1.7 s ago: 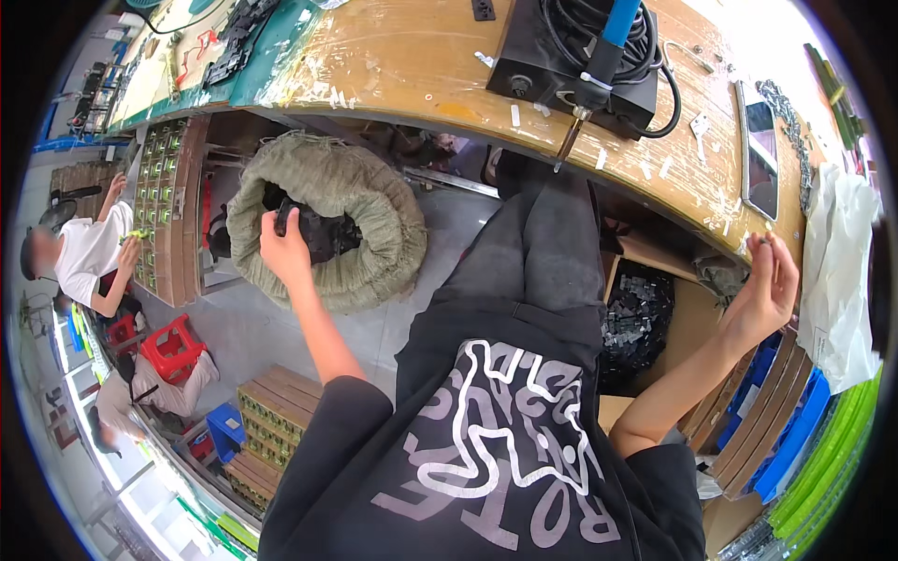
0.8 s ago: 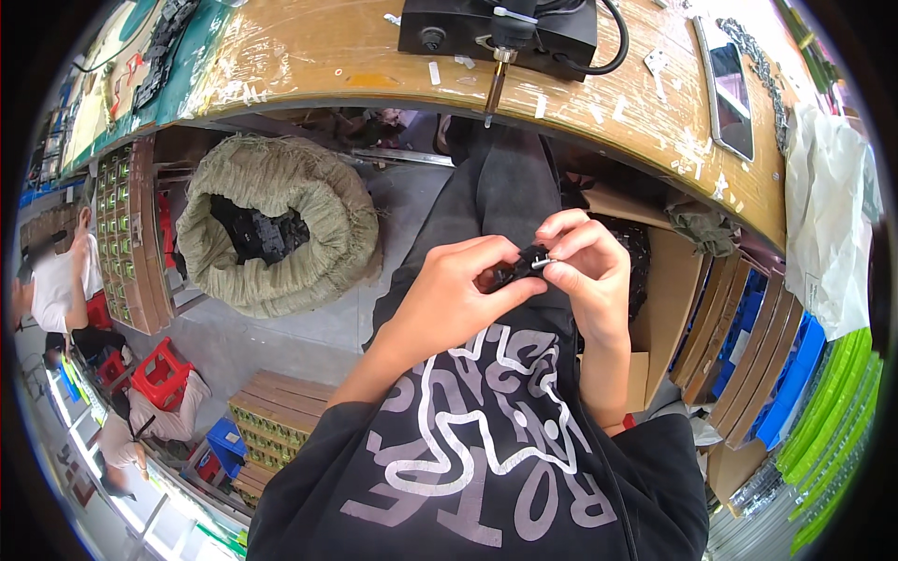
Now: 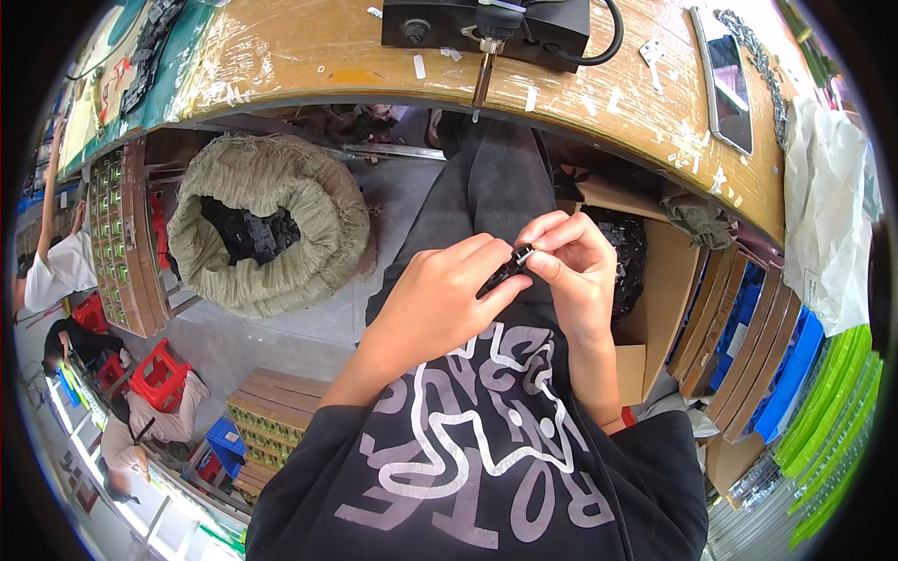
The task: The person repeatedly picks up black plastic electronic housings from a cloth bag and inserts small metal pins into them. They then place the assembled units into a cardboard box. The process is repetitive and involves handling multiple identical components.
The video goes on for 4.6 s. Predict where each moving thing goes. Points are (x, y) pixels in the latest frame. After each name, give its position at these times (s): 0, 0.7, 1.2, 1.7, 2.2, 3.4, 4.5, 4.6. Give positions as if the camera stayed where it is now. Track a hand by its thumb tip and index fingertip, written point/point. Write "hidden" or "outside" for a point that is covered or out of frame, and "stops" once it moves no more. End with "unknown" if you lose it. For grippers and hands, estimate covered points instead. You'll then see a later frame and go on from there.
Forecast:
black plastic housing: (502, 272) (504, 270) (505, 268) (505, 266) (508, 271) (465, 214) stops
small metal pin: (523, 257) (524, 256) (524, 254) (523, 250) (525, 253) (473, 125) (473, 117) (473, 116)
left hand: (517, 287)/(503, 264) (515, 288)/(500, 264) (516, 284)/(500, 260) (515, 286)/(500, 261) (518, 288)/(503, 264) (459, 154)/(460, 147) stops
right hand: (532, 257)/(544, 250) (531, 258)/(542, 249) (529, 256)/(539, 245) (528, 252)/(538, 243) (528, 257)/(536, 243) (486, 259)/(475, 226) (490, 255)/(476, 212) (491, 256)/(474, 215)

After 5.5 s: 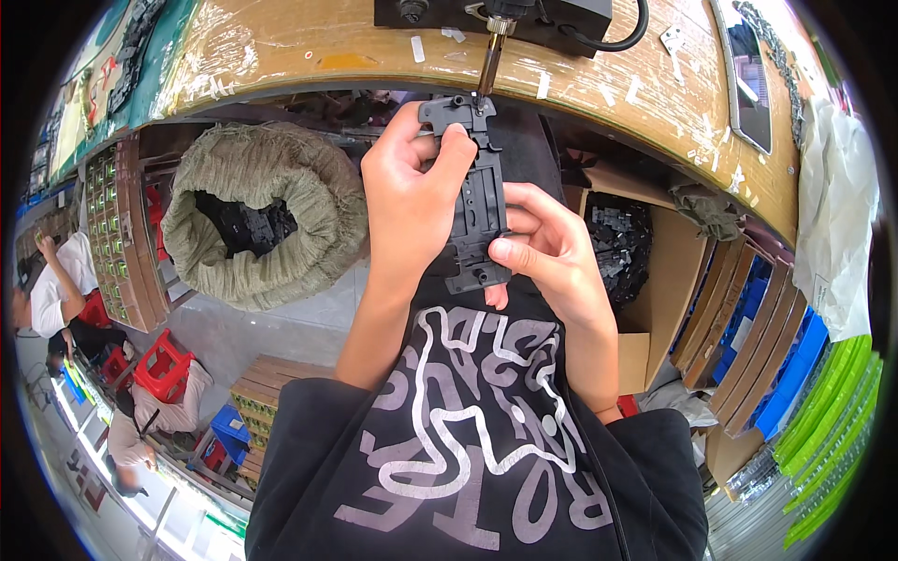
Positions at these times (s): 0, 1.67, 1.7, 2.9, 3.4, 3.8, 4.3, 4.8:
black plastic housing: hidden hidden hidden hidden hidden (223, 232) (409, 254) (472, 244)
left hand: (461, 129)/(460, 124) (460, 132)/(462, 125) (460, 134)/(462, 127) (260, 225)/(241, 223) (271, 212)/(242, 218) (194, 230)/(200, 215) (410, 253)/(426, 216) (442, 238)/(445, 206)
right hand: (493, 244)/(479, 199) (495, 245)/(479, 202) (494, 246)/(478, 204) (623, 254)/(630, 257) (794, 149)/(803, 141) (763, 54)/(761, 47) (816, 148)/(825, 147) (561, 270)/(585, 259)

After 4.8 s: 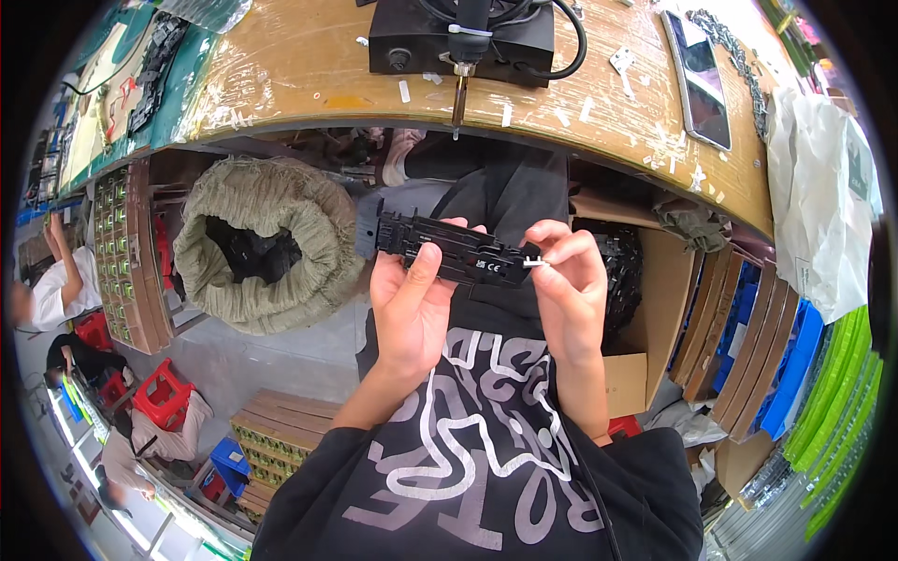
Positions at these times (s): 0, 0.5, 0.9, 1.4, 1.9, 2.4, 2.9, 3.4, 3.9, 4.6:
black plastic housing: (453, 252) (427, 262) (422, 257) (443, 275) (431, 309) (457, 231) (460, 224) (461, 225) (458, 224) (457, 217)
small metal pin: (533, 262) (514, 251) (511, 251) (515, 244) (485, 193) (454, 145) (454, 137) (455, 139) (454, 135) (451, 130)
left hand: (427, 247)/(430, 222) (411, 272)/(403, 238) (408, 268)/(394, 244) (447, 288)/(433, 251) (464, 263)/(491, 273) (445, 173)/(447, 167) (448, 165)/(447, 161) (449, 168)/(449, 160) (448, 164)/(448, 156) (444, 158)/(444, 151)
right hand: (534, 272)/(554, 260) (518, 262)/(536, 253) (513, 261)/(528, 255) (518, 252)/(537, 233) (501, 268)/(517, 226) (479, 259)/(478, 222) (482, 257)/(483, 212) (486, 257)/(484, 213) (483, 253)/(480, 213) (481, 246)/(479, 207)

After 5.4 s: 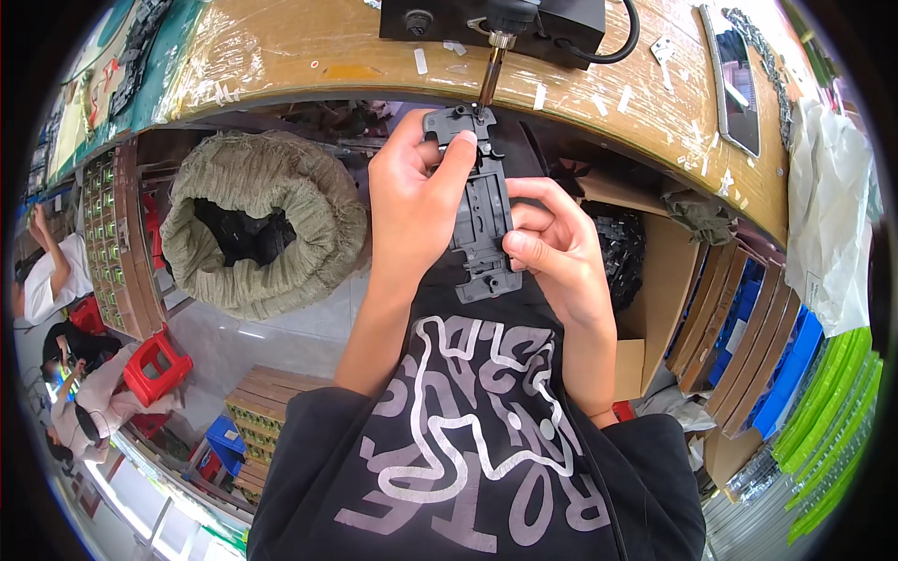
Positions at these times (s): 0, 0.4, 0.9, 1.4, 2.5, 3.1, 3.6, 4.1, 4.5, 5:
black plastic housing: (478, 206) (476, 202) (539, 188) hidden hidden hidden hidden hidden hidden hidden
black plastic housing: hidden hidden hidden hidden hidden (222, 232) (217, 245) (434, 267) (519, 277) (514, 278)
small metal pin: hidden hidden hidden hidden hidden hidden hidden (664, 195) (552, 256) (540, 256)
left hand: (466, 136)/(465, 128) (466, 132)/(465, 118) (374, 163)/(372, 160) (272, 222)/(253, 219) (245, 215)/(235, 222) (232, 226)/(201, 234) (179, 242)/(180, 210) (443, 252)/(440, 208) (524, 302)/(529, 266) (523, 303)/(523, 266)
right hand: (508, 237)/(503, 191) (507, 234)/(502, 189) (560, 209)/(557, 196) (682, 246)/(691, 246) (767, 98)/(766, 95) (767, 105)/(765, 89) (781, 123)/(782, 109) (674, 202)/(678, 184) (564, 255)/(568, 245) (554, 253)/(558, 242)

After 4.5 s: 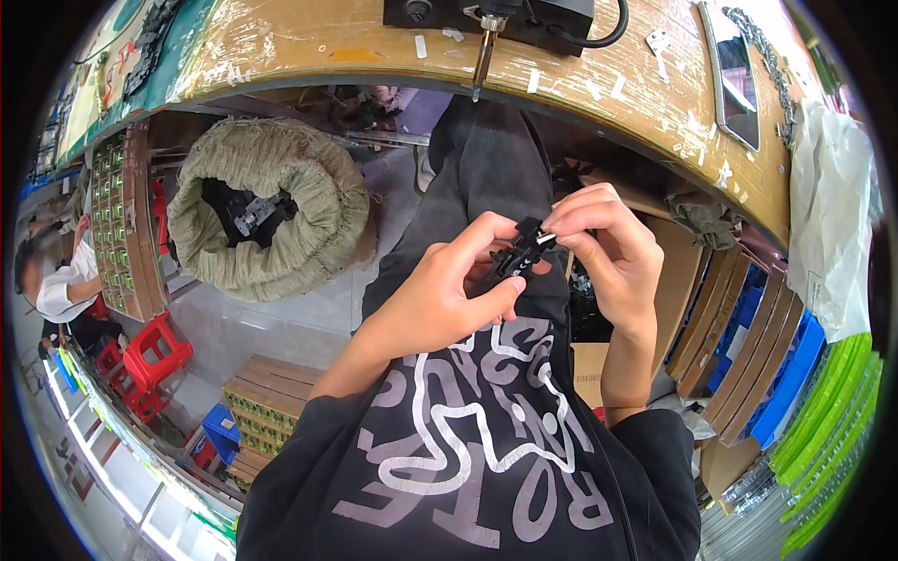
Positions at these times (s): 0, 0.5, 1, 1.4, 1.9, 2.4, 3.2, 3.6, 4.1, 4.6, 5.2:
black plastic housing: (514, 258) (508, 259) (507, 263) (510, 266) (509, 267) (509, 268) (508, 267) (509, 266) (466, 296) (468, 203) (470, 190)
small metal pin: (546, 237) (534, 237) (522, 244) (526, 252) (536, 246) (532, 246) (531, 246) (532, 243) (503, 179) (471, 115) (472, 95)
left hand: (518, 283)/(523, 248) (516, 285)/(517, 248) (511, 287)/(518, 256) (514, 292)/(519, 262) (508, 292)/(513, 260) (506, 292)/(510, 258) (506, 291)/(511, 259) (507, 289)/(511, 256) (500, 248)/(523, 257) (460, 149)/(462, 138) (462, 130)/(465, 120)
right hand: (558, 237)/(562, 226) (549, 236)/(552, 223) (539, 242)/(539, 225) (539, 250)/(546, 236) (554, 246)/(564, 235) (550, 244)/(560, 233) (548, 244)/(560, 232) (545, 240)/(553, 228) (531, 246)/(525, 238) (494, 230)/(494, 189) (494, 224)/(496, 181)

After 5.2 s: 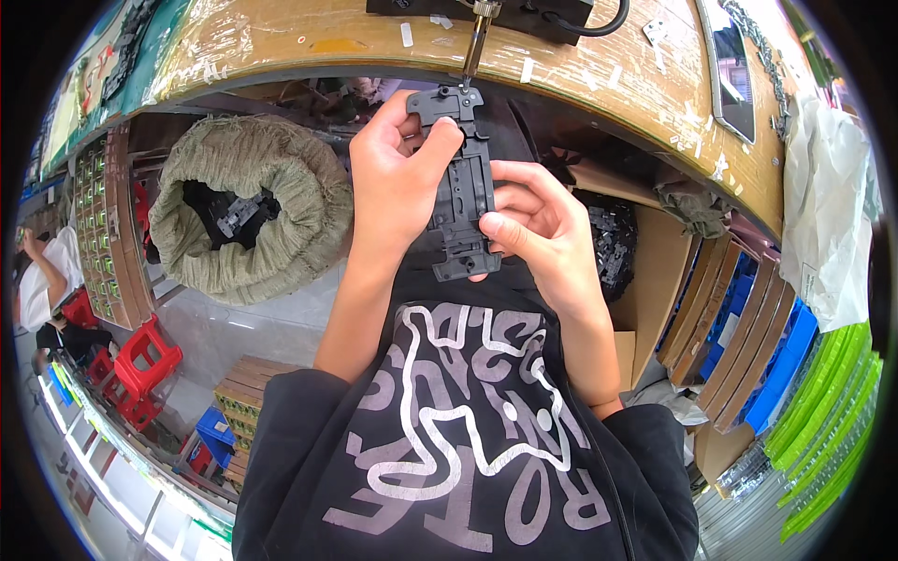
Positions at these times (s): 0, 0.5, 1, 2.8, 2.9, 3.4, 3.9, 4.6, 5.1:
black plastic housing: (460, 185) (462, 189) (461, 187) (459, 180) (459, 180) (458, 179) (457, 178) (461, 177) (487, 191)
left hand: (451, 122)/(454, 111) (454, 126)/(454, 116) (452, 123)/(455, 112) (451, 117)/(453, 100) (452, 116)/(452, 100) (451, 115)/(452, 98) (450, 117)/(451, 104) (445, 115)/(458, 99) (445, 152)/(434, 137)
right hand: (487, 220)/(487, 175) (489, 227)/(486, 174) (491, 221)/(488, 175) (490, 211)/(487, 167) (490, 211)/(487, 167) (488, 210)/(486, 165) (484, 213)/(482, 169) (486, 212)/(484, 169) (515, 216)/(516, 191)

